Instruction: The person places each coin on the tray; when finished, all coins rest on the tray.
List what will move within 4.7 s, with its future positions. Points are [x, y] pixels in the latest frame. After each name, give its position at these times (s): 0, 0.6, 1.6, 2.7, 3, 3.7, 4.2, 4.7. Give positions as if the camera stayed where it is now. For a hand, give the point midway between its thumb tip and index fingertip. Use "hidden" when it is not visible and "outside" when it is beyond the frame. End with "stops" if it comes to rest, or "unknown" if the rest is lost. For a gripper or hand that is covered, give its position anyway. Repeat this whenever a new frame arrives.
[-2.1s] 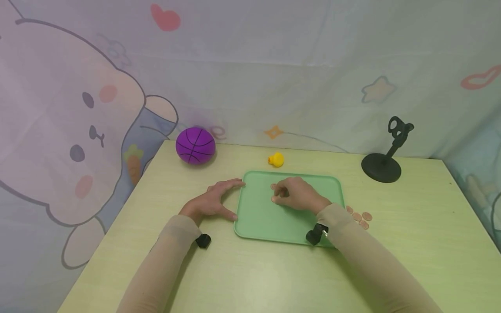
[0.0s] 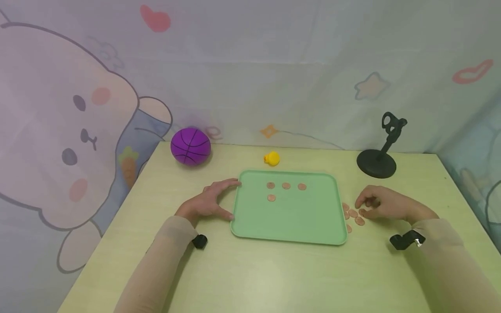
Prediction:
copper coin: [363, 213] [363, 212] [362, 211] [362, 210] [364, 208] [365, 208] [362, 205] [348, 197]
right hand: [351, 208] [352, 209] [356, 207] [353, 208] [354, 207] [354, 208] [351, 204] [340, 197]

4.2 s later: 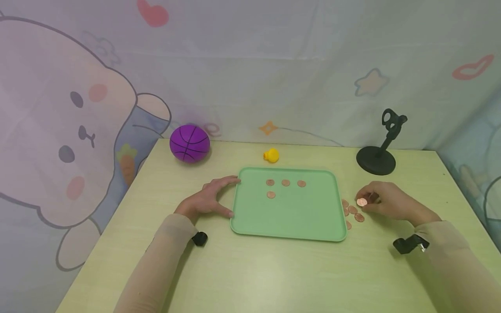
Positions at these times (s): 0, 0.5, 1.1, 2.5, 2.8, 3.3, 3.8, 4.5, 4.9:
copper coin: [362, 202] [348, 194] [318, 193] [290, 196] stops
right hand: [351, 202] [339, 194] [311, 192] [284, 195] [283, 194] [283, 194] [292, 190] [330, 190] [334, 198]

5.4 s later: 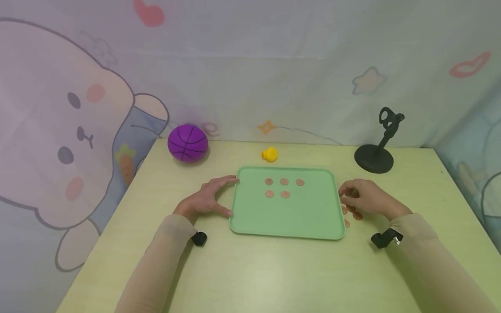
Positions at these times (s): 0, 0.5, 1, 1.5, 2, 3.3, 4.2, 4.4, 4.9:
copper coin: [343, 202] [343, 201] [342, 200] [343, 199] [344, 197] [346, 194] [345, 191] [341, 189] [322, 188]
right hand: [333, 197] [333, 196] [334, 196] [334, 196] [335, 195] [335, 192] [336, 191] [332, 188] [315, 187]

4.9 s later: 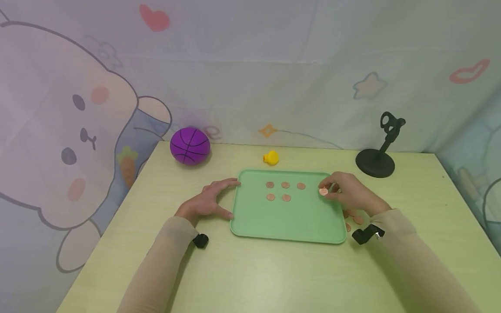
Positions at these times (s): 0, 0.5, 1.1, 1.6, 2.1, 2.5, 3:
copper coin: [323, 191] [308, 195] [304, 198] stops
right hand: [316, 190] [301, 195] [297, 195] [298, 196] [298, 196] [304, 194] [328, 192]

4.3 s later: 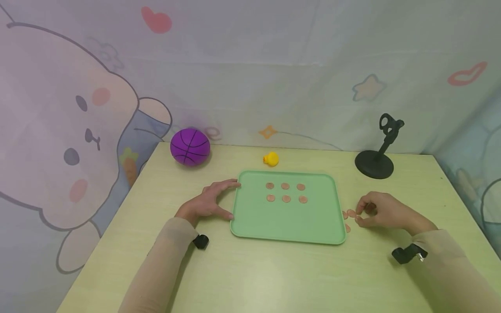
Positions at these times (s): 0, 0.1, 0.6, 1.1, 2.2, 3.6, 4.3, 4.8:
copper coin: [359, 219] [359, 218] [359, 217] [360, 217] [361, 213] [324, 200] [291, 203] [277, 210]
right hand: [349, 214] [350, 215] [349, 215] [350, 215] [349, 211] [317, 200] [285, 202] [274, 209]

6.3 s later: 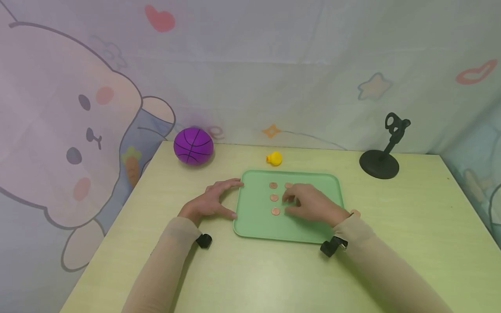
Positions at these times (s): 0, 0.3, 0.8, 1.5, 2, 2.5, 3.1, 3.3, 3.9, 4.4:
right hand: [281, 204] [300, 199] [329, 198] [344, 209] [344, 209] [346, 210] stops

